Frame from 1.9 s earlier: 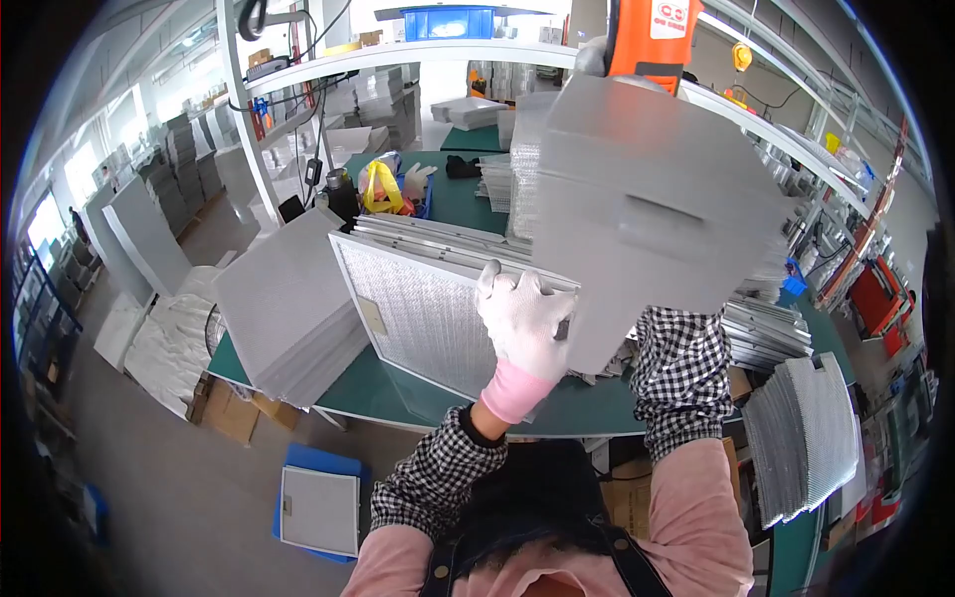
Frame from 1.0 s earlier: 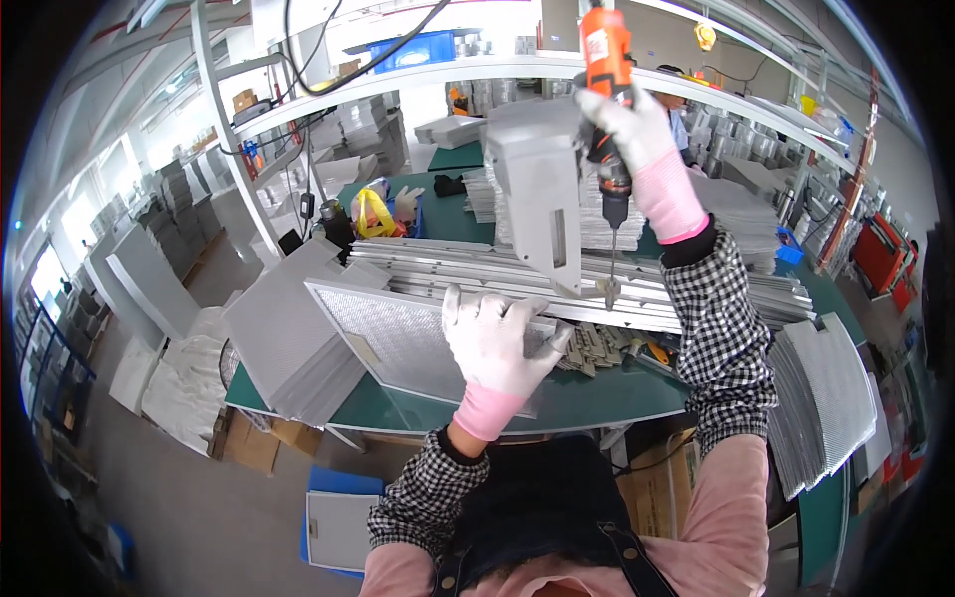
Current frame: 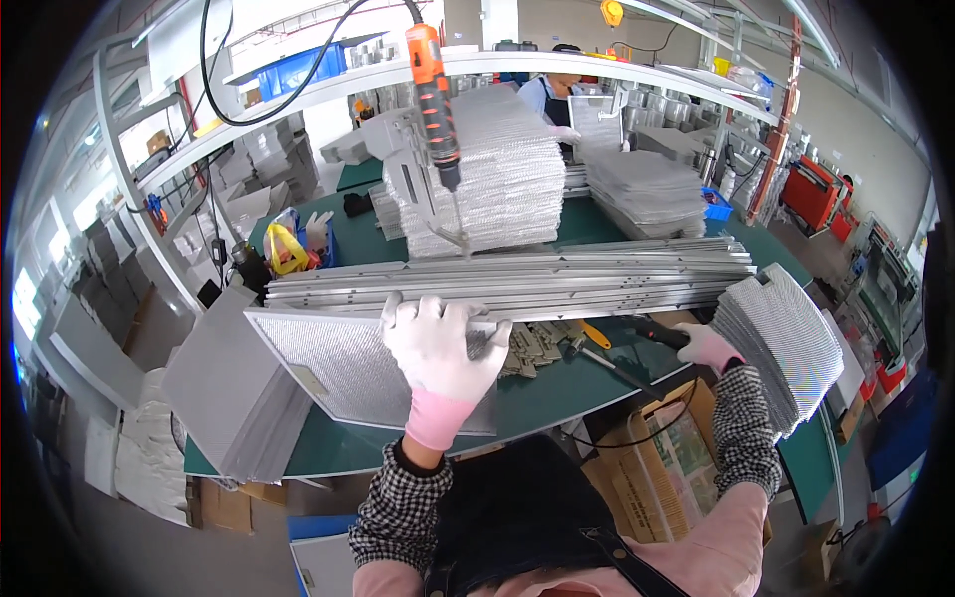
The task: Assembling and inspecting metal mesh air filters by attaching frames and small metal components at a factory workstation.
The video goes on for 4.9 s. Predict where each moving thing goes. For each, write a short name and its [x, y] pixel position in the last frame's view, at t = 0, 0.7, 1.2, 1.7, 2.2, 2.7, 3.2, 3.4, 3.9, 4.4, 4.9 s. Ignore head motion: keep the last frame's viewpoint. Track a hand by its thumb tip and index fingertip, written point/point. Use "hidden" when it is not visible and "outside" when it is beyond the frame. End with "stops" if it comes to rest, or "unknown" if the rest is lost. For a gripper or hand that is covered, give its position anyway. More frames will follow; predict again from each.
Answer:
orange electric screwdriver with grey screw feeder: [434, 107] [434, 107] [434, 107] [434, 107] [434, 107] [434, 107] [434, 107] [434, 107] [434, 107] [450, 112] [498, 225]
black corded electric drill: [675, 339] [522, 134] [473, 140] [459, 135] [451, 137] [425, 145] [604, 198] [670, 267] [635, 327] hidden hidden
framed metal mesh filter: [366, 369] [366, 362] [365, 362] [363, 361] [363, 357] [364, 362] [340, 374] [366, 404] [326, 428] [464, 435] [467, 426]
left hand: [503, 324]/[475, 314] [506, 318]/[501, 301] [507, 326]/[499, 313] [509, 327]/[498, 322] [511, 328]/[499, 324] [504, 335]/[501, 326] [497, 359]/[464, 312] [281, 426]/[237, 406] [195, 476]/[208, 449] [361, 445]/[375, 442] [447, 306]/[390, 253]
right hand: [680, 358]/[676, 334] [482, 128]/[462, 146] [432, 154]/[419, 174] [425, 177]/[414, 192] [415, 206]/[392, 201] [392, 216]/[405, 235] [630, 145]/[572, 152] [666, 289]/[658, 277] [637, 339]/[630, 319] [418, 115]/[424, 111] [468, 234]/[469, 221]

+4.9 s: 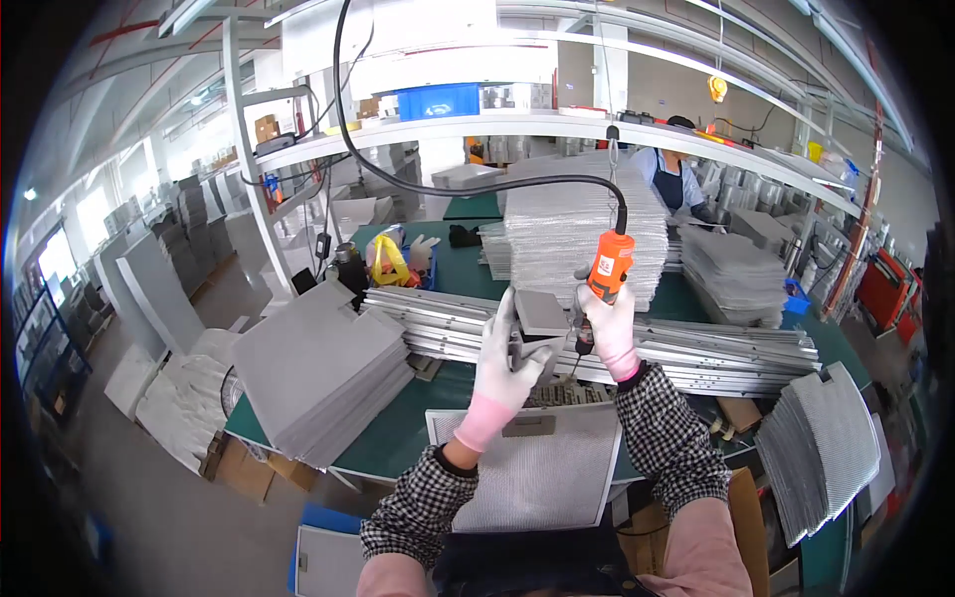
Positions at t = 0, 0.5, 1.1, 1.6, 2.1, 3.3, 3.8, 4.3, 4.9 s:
orange electric screwdriver with grey screw feeder: [604, 287] [633, 280] [630, 301] [611, 265] [625, 242] [592, 217] [579, 240] stops
framed metal mesh filter: [530, 466] [530, 466] [530, 466] [530, 466] [528, 469] [542, 458] [549, 446] [541, 475] [534, 482]
left hand: [546, 351]/[505, 291] [590, 356]/[547, 300] [596, 410]/[544, 363] [531, 367]/[501, 320] [526, 430]/[523, 410] [534, 424]/[537, 412] [522, 407]/[523, 400] [523, 417]/[526, 411] [518, 417]/[518, 413]
right hand: [577, 289]/[580, 277] [614, 282]/[609, 271] [605, 317]/[597, 292] [592, 278]/[591, 254] [603, 238]/[602, 226] [610, 281]/[607, 238] [701, 409]/[706, 409] [696, 399]/[698, 399] [677, 404]/[699, 400]

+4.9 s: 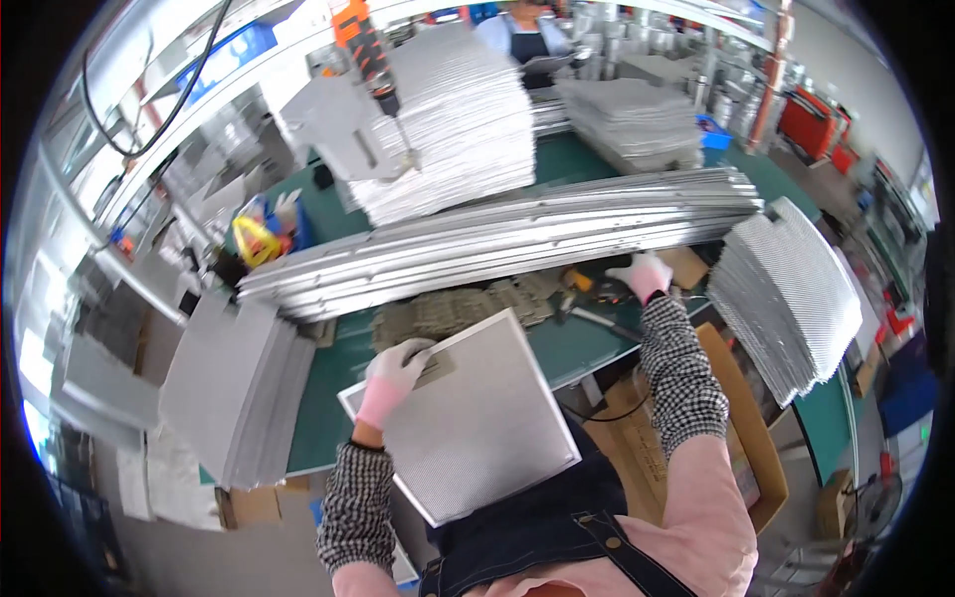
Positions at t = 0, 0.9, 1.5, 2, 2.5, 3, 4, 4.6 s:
left hand: [428, 352]/[429, 345] [438, 349]/[437, 347] [439, 350]/[440, 350] [445, 355]/[446, 353] [444, 354]/[441, 356] [441, 360]/[445, 352] [451, 360]/[448, 352] [451, 378]/[450, 360]
right hand: [610, 274]/[635, 262] [525, 347]/[519, 335] [492, 356]/[497, 354] [499, 358]/[501, 353] [505, 362]/[502, 352] [499, 358]/[496, 348] [487, 352]/[489, 345] [625, 277]/[628, 272]

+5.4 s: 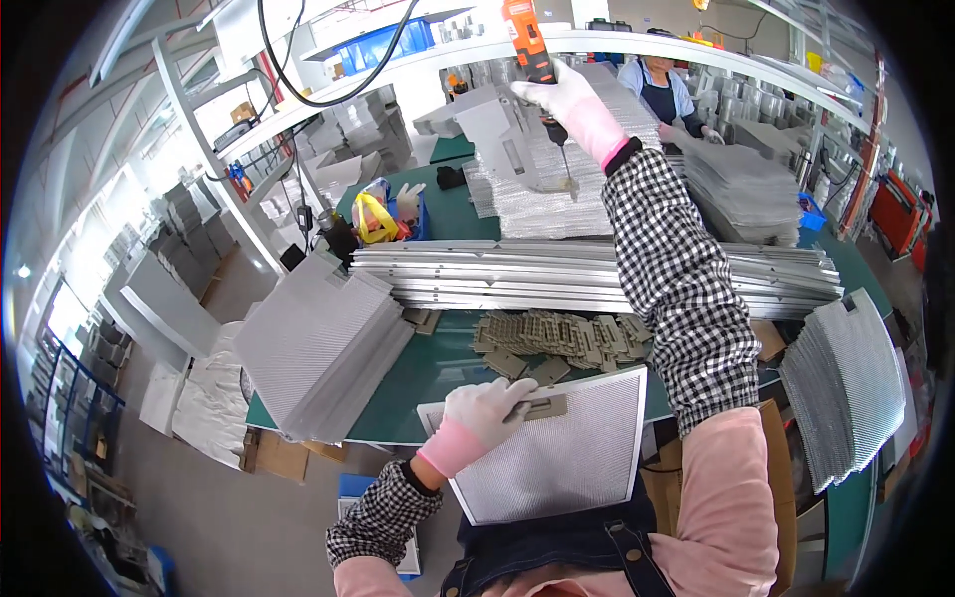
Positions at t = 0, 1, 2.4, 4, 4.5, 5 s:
orange electric screwdriver with grey screw feeder: [533, 57] [495, 231] [498, 289] [589, 185] [606, 154] [616, 135]
framed metal mesh filter: [545, 445] [567, 461] [543, 494] [457, 448] [350, 556] [395, 534]
left hand: [525, 404]/[529, 385] [552, 433]/[541, 403] [535, 448]/[538, 427] [382, 519]/[396, 503] outside [391, 580]/[415, 592]
right hand: [508, 82]/[524, 69] [510, 211]/[508, 218] [484, 314]/[479, 290] [640, 178]/[598, 148] unknown

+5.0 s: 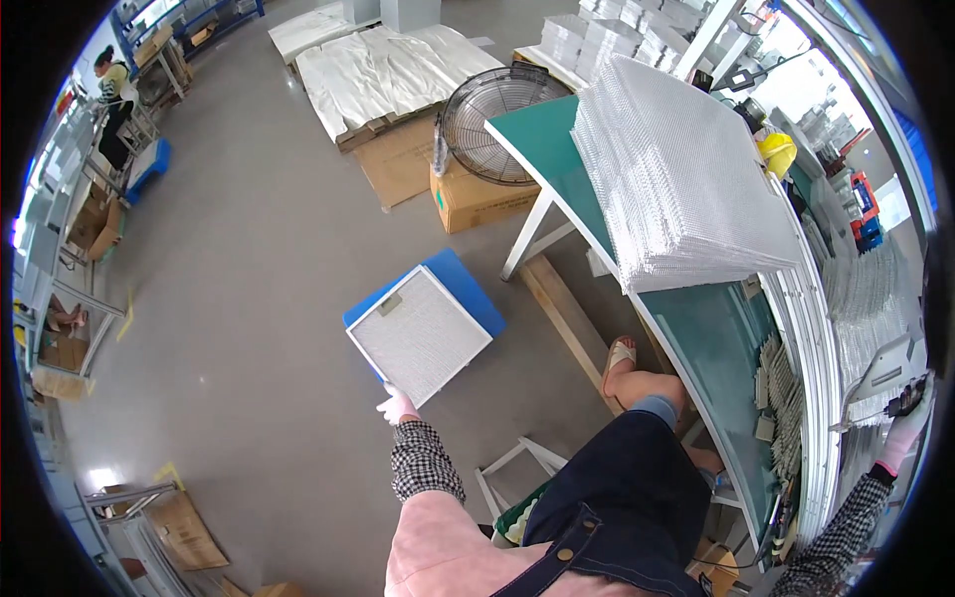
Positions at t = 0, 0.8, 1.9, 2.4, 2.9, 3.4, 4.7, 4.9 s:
framed metal mesh filter: [418, 336] hidden hidden hidden [603, 424] stops
notched metal mesh sheet: [694, 164] [694, 164] [694, 164] [694, 164] [694, 164] [694, 152] [813, 244] [785, 346]
coarse metal mesh sheet: hidden hidden [906, 374] [906, 374] [906, 374] [892, 430] hidden hidden
left hand: [383, 381]/[384, 407] [775, 254]/[785, 225] [856, 255]/[867, 250] [843, 239]/[846, 245] [763, 218]/[765, 183] [750, 253]/[758, 223] unknown

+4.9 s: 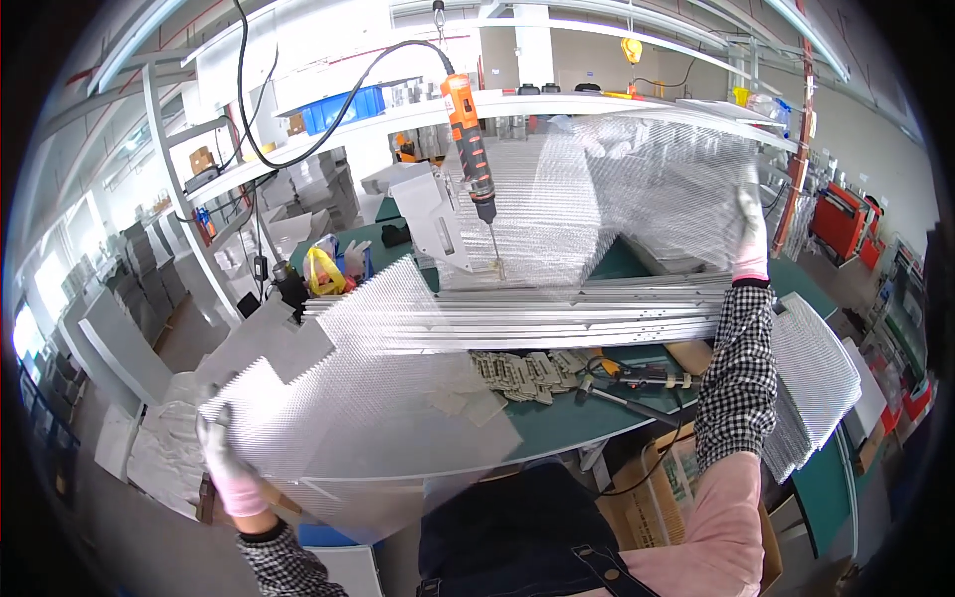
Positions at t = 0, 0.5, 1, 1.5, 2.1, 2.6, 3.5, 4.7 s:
notched metal mesh sheet: [366, 403] [498, 440] [492, 442] [483, 457] [499, 442] [493, 447] stops
coarse metal mesh sheet: [664, 191] [665, 214] [664, 258] [502, 465] [507, 458] [487, 456] [500, 467] [502, 466]
notched metal mesh sheet: [816, 366] [816, 366] [816, 366] [816, 366] [816, 366] [805, 353] [489, 451] [490, 451]
left hand: [221, 407]/[213, 377] [410, 399]/[410, 377] [405, 400]/[408, 381] [389, 400]/[409, 391] [414, 405]/[415, 386] [393, 397]/[399, 382] [397, 403]/[405, 386] [399, 409]/[409, 403]
right hand: [743, 195]/[740, 173] [726, 175]/[723, 146] [749, 236]/[750, 206] [580, 445]/[572, 434] [586, 449]/[581, 436] [771, 388]/[790, 359] [582, 431]/[575, 419] [575, 427]/[569, 414]

